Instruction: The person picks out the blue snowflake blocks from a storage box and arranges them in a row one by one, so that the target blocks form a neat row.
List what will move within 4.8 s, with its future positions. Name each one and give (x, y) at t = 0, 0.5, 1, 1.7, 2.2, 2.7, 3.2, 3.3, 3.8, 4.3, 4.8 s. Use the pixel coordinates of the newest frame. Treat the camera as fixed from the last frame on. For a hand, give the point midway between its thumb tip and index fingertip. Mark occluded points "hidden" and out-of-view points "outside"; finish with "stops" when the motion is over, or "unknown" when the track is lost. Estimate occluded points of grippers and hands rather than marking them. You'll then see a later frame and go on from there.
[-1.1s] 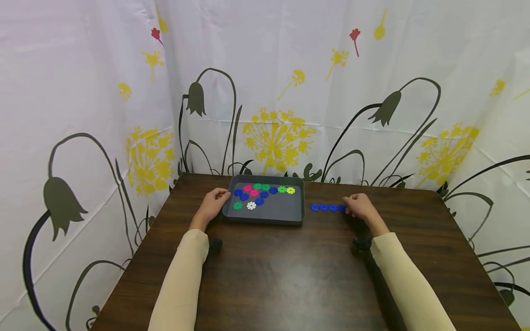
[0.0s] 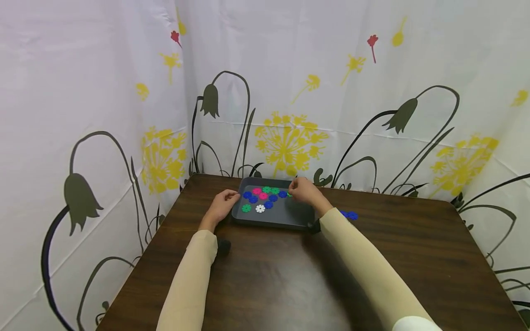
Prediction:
blue snowflake block: (282, 194) (282, 194) (281, 193) (283, 196) (283, 197) (286, 197) (292, 200) (292, 200) (305, 195) (316, 196) (334, 194)
right hand: (279, 192) (274, 191) (271, 192) (275, 194) (275, 194) (278, 194) (283, 195) (284, 195) (298, 193) (309, 192) (325, 191)

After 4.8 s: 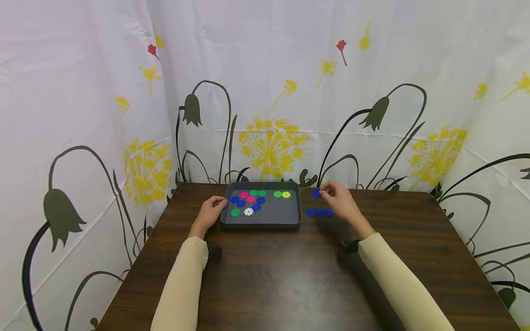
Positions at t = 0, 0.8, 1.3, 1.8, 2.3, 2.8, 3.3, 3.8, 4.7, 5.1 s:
blue snowflake block: (317, 193) (346, 204) (349, 211) stops
right hand: (309, 191) (339, 202) (342, 208) (341, 209) (343, 205) (328, 190) (286, 186) (260, 193) (254, 198) (255, 199)

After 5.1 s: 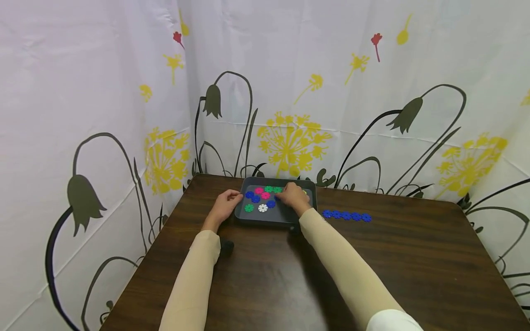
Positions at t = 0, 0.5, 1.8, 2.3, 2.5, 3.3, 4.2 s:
blue snowflake block: (277, 198) (277, 198) (283, 196) (289, 196) (293, 196) (311, 194) (341, 192)
right hand: (269, 196) (270, 198) (275, 195) (280, 194) (284, 194) (303, 192) (333, 191)

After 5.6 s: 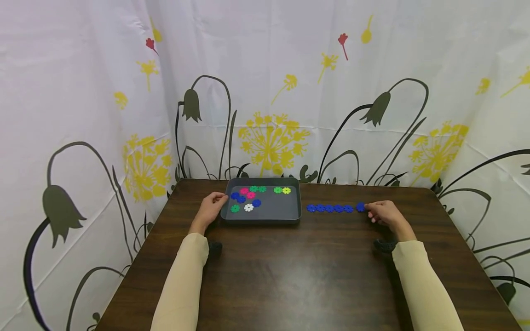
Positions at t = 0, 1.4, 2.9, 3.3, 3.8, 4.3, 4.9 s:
blue snowflake block: (256, 202) (256, 202) (256, 202) (256, 202) (257, 202) (258, 206) (270, 203)
right hand: (352, 208) (329, 192) (247, 202) (246, 202) (249, 202) (251, 205) (263, 204)

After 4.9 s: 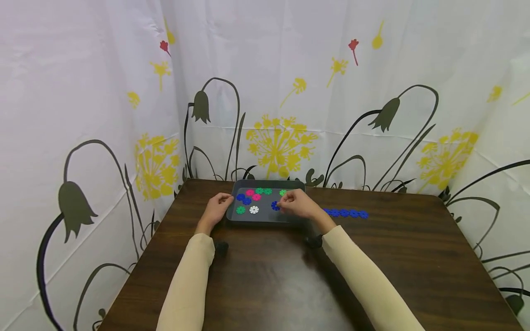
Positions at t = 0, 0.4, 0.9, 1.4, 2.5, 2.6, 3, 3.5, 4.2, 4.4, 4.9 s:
blue snowflake block: (276, 205) (290, 204) (307, 201) (328, 199) (362, 200) (365, 201) (374, 207) (375, 215) stops
right hand: (269, 205) (283, 203) (301, 201) (320, 199) (354, 200) (356, 201) (366, 209) (366, 216) (367, 213) (367, 212) (356, 207)

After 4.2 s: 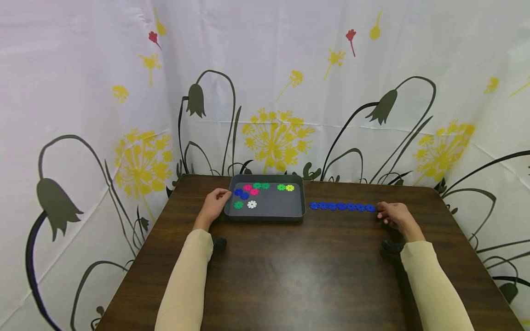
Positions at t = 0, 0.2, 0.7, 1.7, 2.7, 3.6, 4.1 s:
right hand: (364, 207) (365, 206) (353, 201) (280, 189) (242, 189) (239, 194) (235, 194)

